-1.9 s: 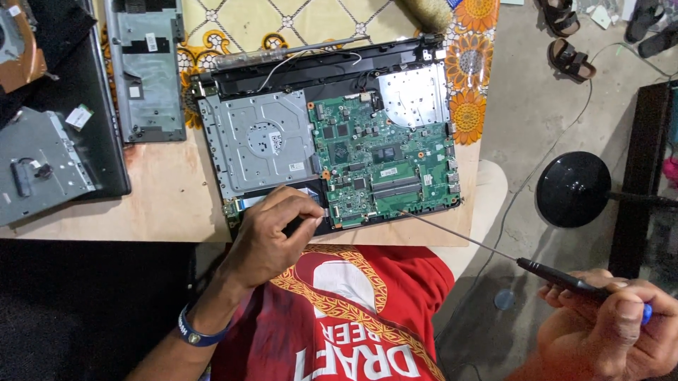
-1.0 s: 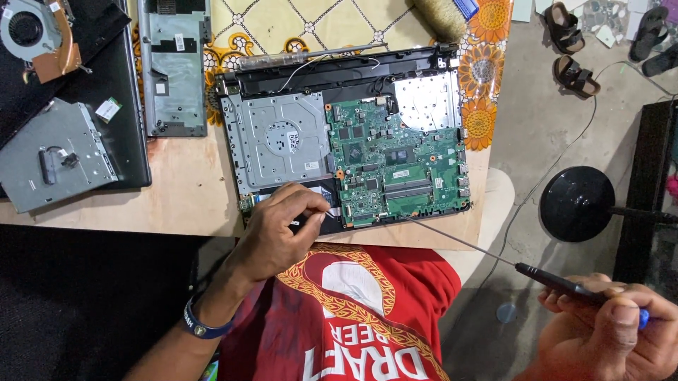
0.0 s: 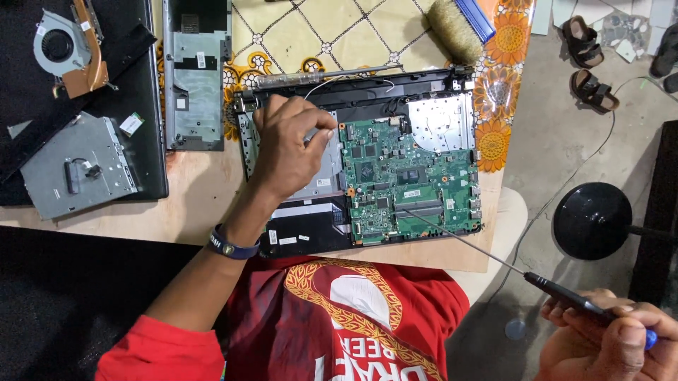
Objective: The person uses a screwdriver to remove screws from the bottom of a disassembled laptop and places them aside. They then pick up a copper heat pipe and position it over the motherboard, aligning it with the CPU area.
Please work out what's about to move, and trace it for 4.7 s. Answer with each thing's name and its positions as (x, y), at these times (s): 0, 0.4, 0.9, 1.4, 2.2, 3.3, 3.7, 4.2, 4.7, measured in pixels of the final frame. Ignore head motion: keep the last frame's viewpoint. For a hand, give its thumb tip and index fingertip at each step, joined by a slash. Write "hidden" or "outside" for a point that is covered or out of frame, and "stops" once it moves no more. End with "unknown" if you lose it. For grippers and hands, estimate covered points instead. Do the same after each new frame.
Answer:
black screwdriver with blue cap: (532, 278) (526, 260) (525, 261) (521, 221) (571, 264) (592, 266) (595, 266) (606, 269) (604, 260)
left hand: (332, 132)/(333, 129) (332, 121)/(340, 119) (327, 116)/(336, 116) (353, 119)/(354, 113) (427, 162)/(432, 165) (450, 167)/(463, 170) (472, 161)/(488, 165) (480, 158)/(491, 157) (486, 160)/(483, 162)
right hand: (630, 329)/(627, 320) (619, 292)/(613, 290) (616, 274)/(562, 289) (600, 219)/(586, 222) (668, 286)/(638, 277) outside/(660, 295) outside/(668, 299) outside/(673, 304) outside/(672, 295)

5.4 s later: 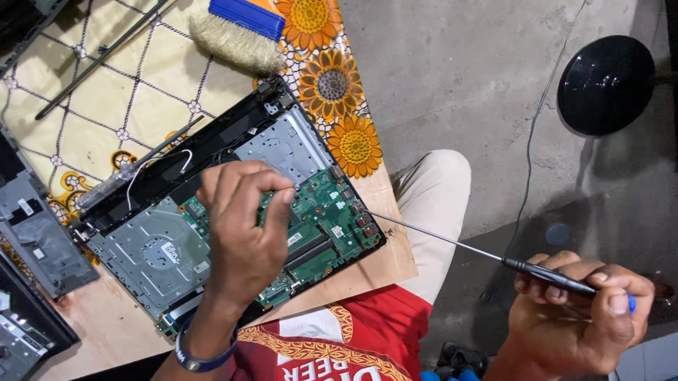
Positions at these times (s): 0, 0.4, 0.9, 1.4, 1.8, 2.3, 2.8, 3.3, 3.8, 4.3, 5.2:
black screwdriver with blue cap: (510, 262) (518, 263) (509, 276) (506, 328) (513, 342) (491, 336) (476, 331) (466, 333) (464, 331) (463, 325) (457, 321)
left hand: (291, 191)/(288, 188) (246, 250)/(252, 247) (231, 312)/(232, 310) (242, 330)/(241, 321) (259, 329)/(255, 324) (244, 325)/(242, 319) (254, 325)/(254, 321) (306, 295)/(306, 297) (303, 288)/(308, 288) (287, 293)/(295, 291) (235, 265)/(238, 262)
right hand: (611, 294)/(593, 286) (608, 290)/(593, 282) (618, 316)/(592, 296) outside/(598, 364) outside/(598, 380) (587, 380)/(575, 367) (571, 370)/(561, 357) (559, 367)/(552, 363) (558, 368)/(550, 363) (555, 366)/(545, 355) (551, 364)/(538, 350)

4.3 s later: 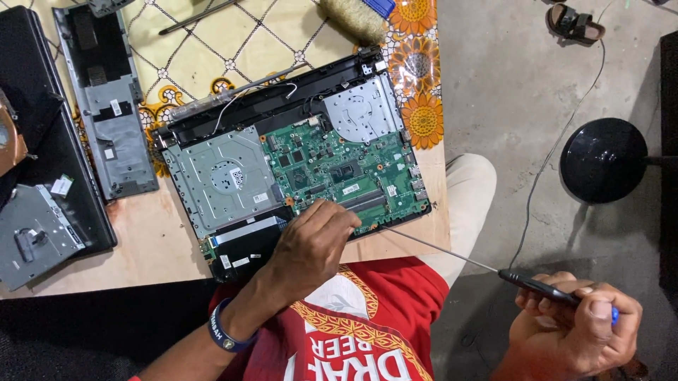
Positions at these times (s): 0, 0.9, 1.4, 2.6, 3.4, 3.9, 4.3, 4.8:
black screwdriver with blue cap: (506, 275) (503, 269) (496, 265) (496, 246) (477, 233) (412, 205) stops
left hand: (346, 226)/(356, 223) (310, 187)/(315, 184) (274, 192)/(277, 188) (271, 187)/(276, 182) (279, 196)/(286, 194) (244, 149)/(246, 148) (252, 137)/(259, 136) (254, 136)/(258, 133)
right hand: (595, 301)/(581, 303) (594, 295)/(576, 296) (586, 289)/(569, 292) (579, 275)/(571, 273) (559, 262)/(548, 257) (489, 225)/(489, 222) (489, 227)/(490, 223) (491, 231)/(493, 226)

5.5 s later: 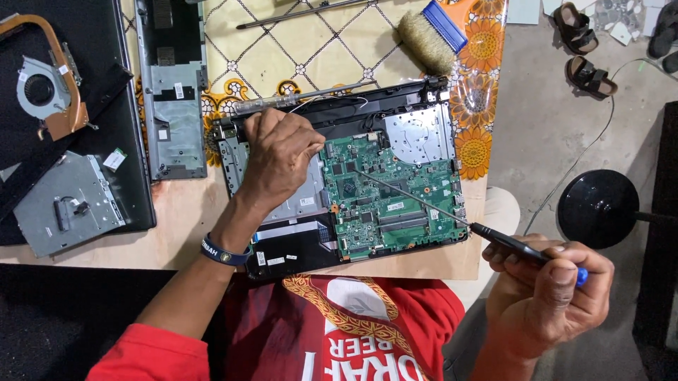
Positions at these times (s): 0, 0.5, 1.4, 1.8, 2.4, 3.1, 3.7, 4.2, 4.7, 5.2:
black screwdriver with blue cap: (477, 228) (439, 190) (376, 173) (365, 174) (385, 196) (366, 199) (401, 126) (327, 79) (334, 78) (335, 80)
left hand: (319, 145)/(322, 140) (321, 144)/(320, 141) (316, 140)/(321, 145) (321, 142)/(321, 146) (319, 148)/(319, 146) (202, 188)/(202, 188) (164, 140)/(172, 141) (133, 134)/(140, 139) (2, 112)/outside (95, 92)/(83, 119)
right hand: (563, 268)/(558, 261) (518, 216)/(528, 215) (424, 195)/(447, 184) (420, 187)/(441, 181) (464, 200)/(468, 212) (446, 223)/(459, 218) (456, 154)/(468, 144) (390, 88)/(383, 82) (382, 71)/(377, 66) (381, 62)/(382, 67)

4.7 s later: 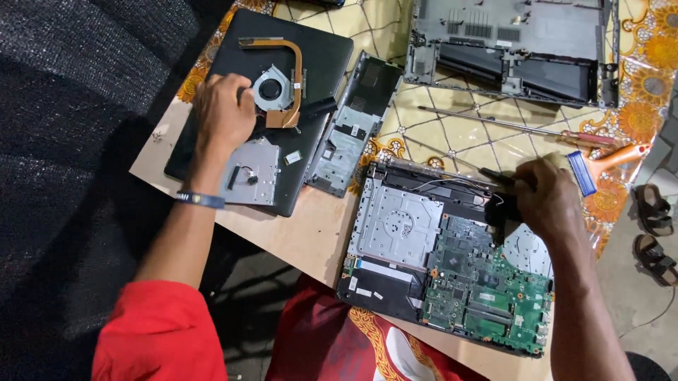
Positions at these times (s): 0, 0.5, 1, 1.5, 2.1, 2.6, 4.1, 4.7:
copper heat pipe: (298, 76) (297, 76) (305, 66) (441, 236) (476, 344) (482, 353) (503, 275) (503, 273)
left hand: (247, 93)/(247, 86) (306, 105)/(289, 119) (298, 98)/(281, 106) (393, 245)/(379, 229) (418, 326)/(433, 269) (419, 321)/(426, 296) (452, 261)/(462, 240) (452, 262)/(460, 242)
right hand: (522, 182)/(516, 176) (521, 175)/(517, 178) (540, 191)/(540, 186) (529, 214)/(503, 196) (538, 363)/(531, 355) (545, 361)/(537, 336) (550, 276)/(563, 266) (556, 272)/(568, 261)

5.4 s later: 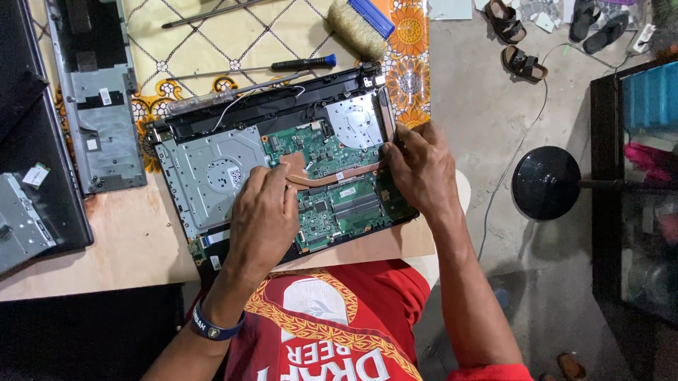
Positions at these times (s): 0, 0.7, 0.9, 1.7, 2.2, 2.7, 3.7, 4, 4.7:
left hand: (290, 188)/(288, 163) (293, 190)/(288, 167) (291, 189)/(289, 166) (290, 189)/(290, 167) (290, 188)/(289, 166) (282, 193)/(276, 173) (285, 180)/(289, 169) (280, 182)/(288, 166) (266, 193)/(278, 177)
right hand: (387, 147)/(396, 129) (388, 140)/(395, 134) (389, 142)/(392, 132) (388, 143)/(395, 129) (387, 142)/(396, 127) (392, 143)/(398, 125) (392, 143)/(398, 123) (392, 143)/(397, 123) (406, 137)/(409, 120)

